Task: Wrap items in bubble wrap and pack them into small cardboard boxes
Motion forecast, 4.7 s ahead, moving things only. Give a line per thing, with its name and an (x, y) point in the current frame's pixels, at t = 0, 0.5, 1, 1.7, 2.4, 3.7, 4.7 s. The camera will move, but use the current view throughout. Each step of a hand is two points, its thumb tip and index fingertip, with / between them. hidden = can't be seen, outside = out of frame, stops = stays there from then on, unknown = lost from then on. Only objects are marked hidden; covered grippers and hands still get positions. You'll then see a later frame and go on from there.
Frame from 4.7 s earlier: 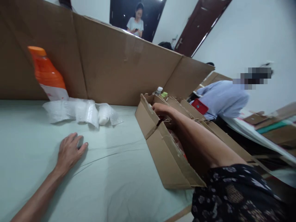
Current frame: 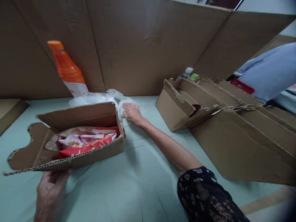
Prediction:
small cardboard box with red snack packet: (76, 142) (83, 141) (73, 152) stops
long bubble wrap strip: (126, 108) (141, 96) (209, 158) (150, 199) (147, 175) (140, 189) (138, 206)
left hand: (68, 166)/(62, 163) (71, 165)/(65, 162) (104, 213)/(93, 196) outside/(133, 199) (133, 191)/(134, 182) (132, 211)/(136, 196) (131, 216)/(119, 183)
right hand: (124, 111)/(121, 107) (154, 99)/(152, 85) unknown

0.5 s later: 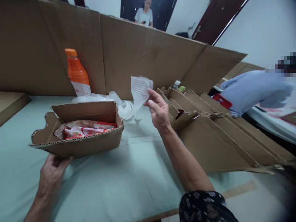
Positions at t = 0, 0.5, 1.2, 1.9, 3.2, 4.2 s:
long bubble wrap strip: (138, 97) (174, 129) (140, 180) (139, 162) (133, 173) (131, 186)
left hand: (72, 154)/(65, 153) (105, 181)/(100, 163) (131, 221)/(126, 185) (127, 174)/(128, 170) (125, 191)/(129, 180) (124, 194)/(114, 171)
right hand: (147, 100)/(146, 89) (223, 139)/(210, 118) (152, 141)/(150, 136) (156, 181)/(153, 168) (144, 194)/(140, 183) (137, 191)/(134, 181)

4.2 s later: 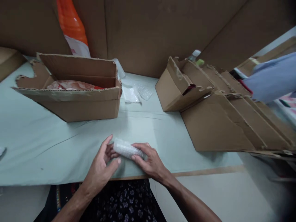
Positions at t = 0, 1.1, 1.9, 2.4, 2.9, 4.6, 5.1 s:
small cardboard box with red snack packet: (76, 91) (80, 89) (84, 93) (99, 93) (38, 103) outside outside
long bubble wrap strip: (126, 149) (77, 75) (85, 90) (105, 92) (59, 97) hidden hidden
left hand: (119, 154)/(112, 136) (61, 112)/(55, 93) (53, 117)/(16, 99) (80, 110)/(70, 99) (46, 140)/(10, 131) outside outside
right hand: (132, 154)/(129, 147) (93, 77)/(92, 80) (130, 79)/(129, 78) (121, 105)/(123, 98) (84, 99)/(87, 85) (84, 100)/(80, 92) (82, 97)/(81, 92)

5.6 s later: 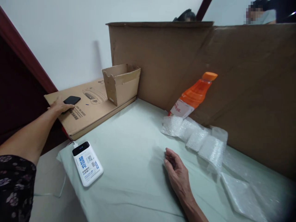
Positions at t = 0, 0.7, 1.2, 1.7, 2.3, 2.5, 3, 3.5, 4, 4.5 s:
black smartphone: (69, 102) (112, 118) (177, 157) (174, 157) (173, 157) (173, 157) (172, 158) (151, 140) (91, 112) (80, 105)
left hand: (82, 104)/(66, 96) (109, 123)/(105, 105) (167, 161)/(164, 138) (167, 159)/(157, 137) (165, 160)/(159, 139) (164, 160)/(158, 139) (163, 158)/(158, 139) (141, 140)/(135, 120) (95, 116)/(83, 102) (84, 110)/(74, 101)
right hand: (165, 159)/(166, 150) (165, 160)/(163, 151) (184, 160)/(170, 156) (182, 160)/(169, 161) (185, 160)/(168, 157) (185, 160)/(168, 157) (183, 159)/(168, 155) (183, 159)/(170, 153) (180, 157)/(170, 152) (176, 156)/(170, 150)

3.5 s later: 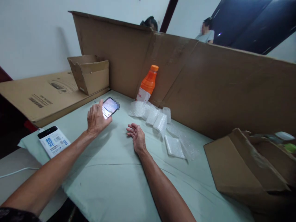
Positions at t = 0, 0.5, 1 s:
black smartphone: (109, 108) (58, 93) (46, 90)
left hand: (109, 117)/(102, 100) (64, 100)/(49, 87) (51, 97)/(38, 88)

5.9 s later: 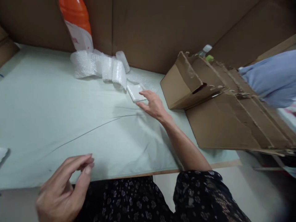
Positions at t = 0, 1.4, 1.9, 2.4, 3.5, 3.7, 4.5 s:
folded bubble wrap sheet: (136, 92) (116, 131) (106, 151) (121, 151) (119, 151) (117, 151) (122, 116)
short flat bubble wrap strip: (149, 87) (149, 87) (149, 87) (149, 87) (140, 120) (141, 120) hidden
left hand: (90, 167)/(88, 156) (111, 143)/(110, 132) (106, 131)/(98, 115) (97, 151)/(94, 147) (107, 154)/(108, 146) (96, 149)/(90, 138) (105, 112)/(100, 101)
right hand: (136, 100)/(137, 92) (128, 120)/(127, 121) (111, 131)/(111, 133) (153, 121)/(155, 114) (158, 133)/(153, 123) (145, 139)/(144, 132) (140, 114)/(138, 105)

